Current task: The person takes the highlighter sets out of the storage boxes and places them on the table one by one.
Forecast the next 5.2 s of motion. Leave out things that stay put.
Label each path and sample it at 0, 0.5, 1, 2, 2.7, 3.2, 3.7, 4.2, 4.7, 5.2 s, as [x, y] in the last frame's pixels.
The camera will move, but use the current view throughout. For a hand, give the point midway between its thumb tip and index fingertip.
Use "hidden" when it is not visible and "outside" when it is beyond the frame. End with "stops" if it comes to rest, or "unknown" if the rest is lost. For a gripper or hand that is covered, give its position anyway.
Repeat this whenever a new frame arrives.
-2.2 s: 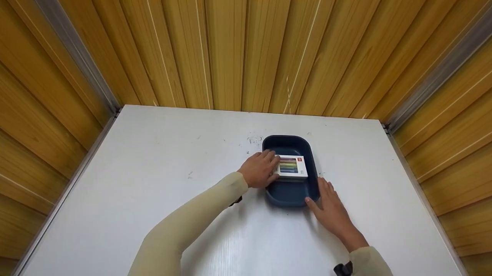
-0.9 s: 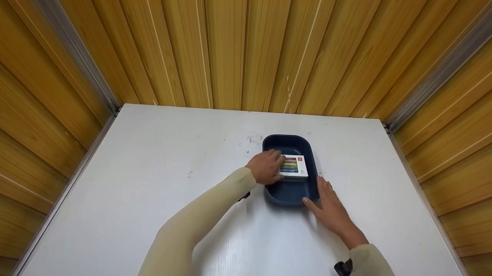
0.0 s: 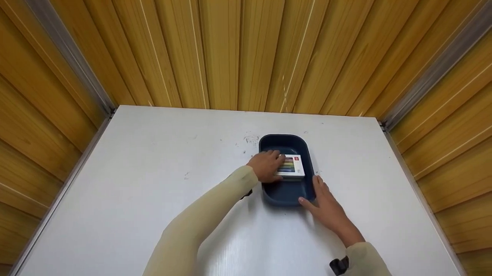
white box of highlighters: [284, 165] [284, 165] [284, 164] [277, 162] [273, 161] [270, 160] [267, 160] [264, 160] [258, 162] [255, 163]
left hand: [288, 170] [289, 170] [289, 168] [283, 166] [280, 166] [277, 164] [273, 163] [269, 163] [264, 164] [262, 168]

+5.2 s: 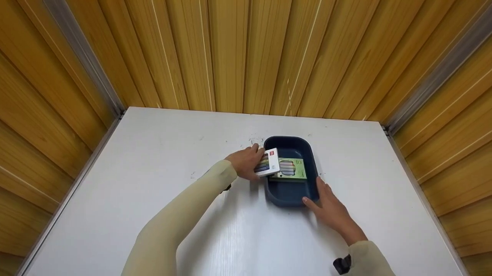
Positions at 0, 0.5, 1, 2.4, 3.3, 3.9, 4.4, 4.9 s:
white box of highlighters: [261, 163] [259, 164] [256, 165] [243, 169] [242, 172] stops
left hand: [266, 168] [265, 170] [262, 171] [248, 173] [245, 176] [247, 177] stops

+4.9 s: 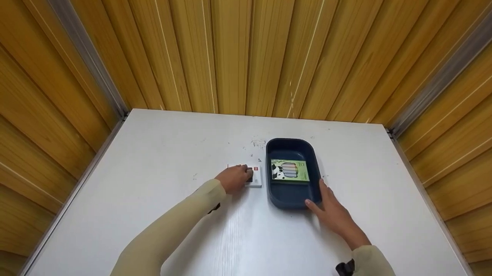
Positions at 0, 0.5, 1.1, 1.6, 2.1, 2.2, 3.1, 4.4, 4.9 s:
white box of highlighters: [244, 175] [244, 173] [244, 170] [243, 167] [243, 165] [243, 165] [242, 162] [241, 158] [241, 157]
left hand: [252, 180] [251, 178] [251, 177] [252, 174] [252, 173] [252, 172] [251, 168] [249, 166] [249, 163]

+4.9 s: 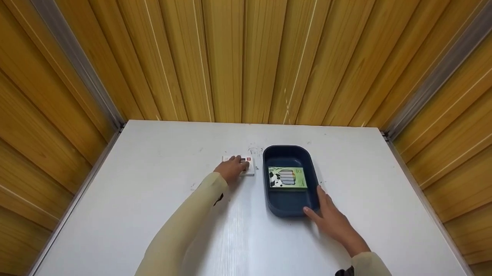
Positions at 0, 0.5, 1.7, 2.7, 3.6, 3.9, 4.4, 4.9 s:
left hand: [247, 172] [246, 171] [245, 172] [251, 171] [257, 171] [258, 170] [262, 169] [264, 168]

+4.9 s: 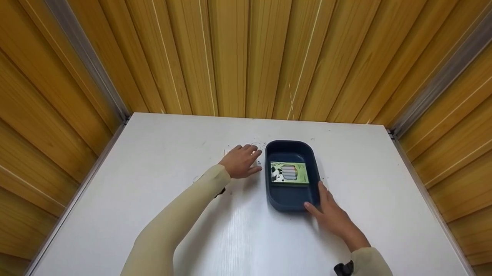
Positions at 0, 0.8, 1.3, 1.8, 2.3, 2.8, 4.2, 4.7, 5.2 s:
left hand: [266, 162] [270, 163] [273, 164] [276, 164] [280, 166] [285, 168] [292, 177] stops

